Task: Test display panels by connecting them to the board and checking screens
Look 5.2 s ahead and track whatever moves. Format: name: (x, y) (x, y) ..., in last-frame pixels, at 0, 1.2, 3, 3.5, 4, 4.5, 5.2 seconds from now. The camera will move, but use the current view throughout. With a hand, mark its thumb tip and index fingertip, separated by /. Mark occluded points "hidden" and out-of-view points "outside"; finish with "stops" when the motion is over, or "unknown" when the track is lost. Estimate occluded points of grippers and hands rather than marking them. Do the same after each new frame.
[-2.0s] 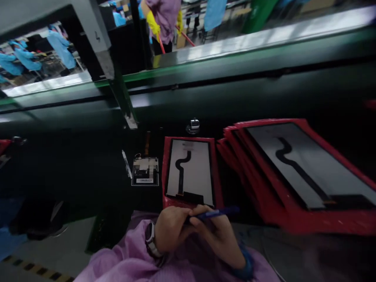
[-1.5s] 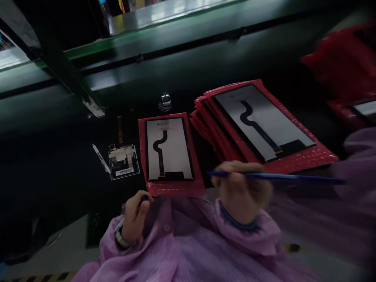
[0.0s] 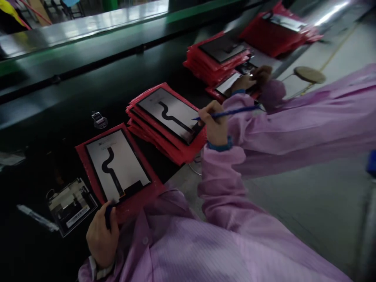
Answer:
blue pen: (228, 113) (186, 168) (131, 194) (94, 129) hidden hidden hidden
left hand: (114, 209)/(111, 203) (135, 221)/(139, 211) unknown
right hand: (198, 112)/(203, 119) (184, 175)/(184, 168) (122, 225)/(125, 214) (90, 138)/(94, 130) (122, 122)/(107, 110) (124, 131)/(116, 128) (113, 137)/(106, 132)

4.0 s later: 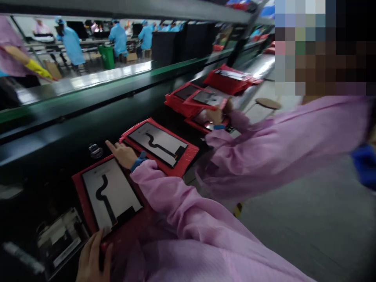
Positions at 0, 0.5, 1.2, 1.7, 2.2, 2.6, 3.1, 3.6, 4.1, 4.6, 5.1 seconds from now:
orange flex cable of the test board: (55, 202) (55, 202) (55, 202) (55, 202) (59, 201) (60, 199) (53, 207) (77, 213) hidden hidden hidden
left hand: (105, 248)/(101, 228) (117, 257)/(112, 241) (120, 261)/(119, 251) (120, 260)/(116, 248) (70, 205)/(63, 200) (62, 202)/(40, 200) (51, 205)/(60, 205) (80, 211)/(84, 215) (88, 213)/(91, 218) (89, 213)/(91, 218) (91, 211)/(91, 217)
right hand: (119, 151)/(106, 142) (120, 159)/(113, 156) (110, 165)/(105, 160) (102, 186)/(99, 173) (101, 210)/(97, 189) (101, 207)/(85, 193) (93, 195)/(91, 211) (92, 211)/(98, 211) stops

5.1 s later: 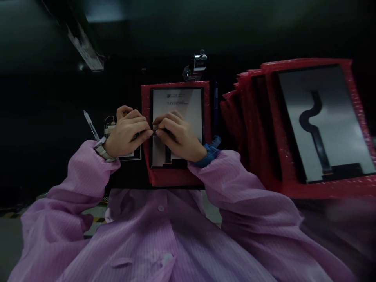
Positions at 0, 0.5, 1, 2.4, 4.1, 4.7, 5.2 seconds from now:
display panel with black ribbon cable: (177, 128) (177, 128) (177, 128) (176, 125) (128, 117) (136, 118) (136, 121)
left hand: (154, 132)/(148, 136) (153, 132)/(147, 135) (116, 127)/(115, 123) (153, 165)/(158, 151) (90, 102)/(117, 106) (88, 112)/(117, 107) (94, 113)/(118, 110)
right hand: (156, 131)/(160, 136) (154, 133)/(157, 136) (165, 113)/(160, 106) (192, 158)/(197, 143) (148, 156)/(151, 129) (172, 181)/(197, 136) unknown

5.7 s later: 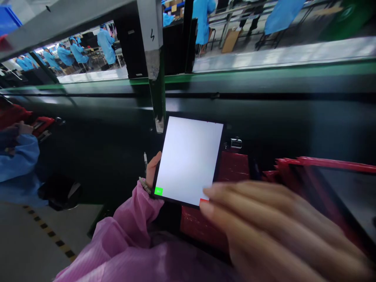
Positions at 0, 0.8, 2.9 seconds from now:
display panel with black ribbon cable: (189, 161) (183, 154) (192, 160)
clear protective film: hidden (185, 155) (228, 216)
left hand: (163, 152)/(177, 155) (156, 151)/(168, 146) (153, 150)/(172, 149)
right hand: (215, 202)/(197, 183) (188, 160)/(182, 150) (285, 241)/(284, 257)

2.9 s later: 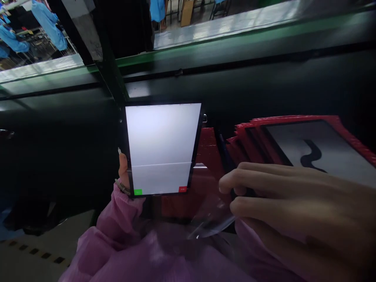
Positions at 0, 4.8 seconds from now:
left hand: (120, 149)/(139, 143) (131, 142)/(155, 134)

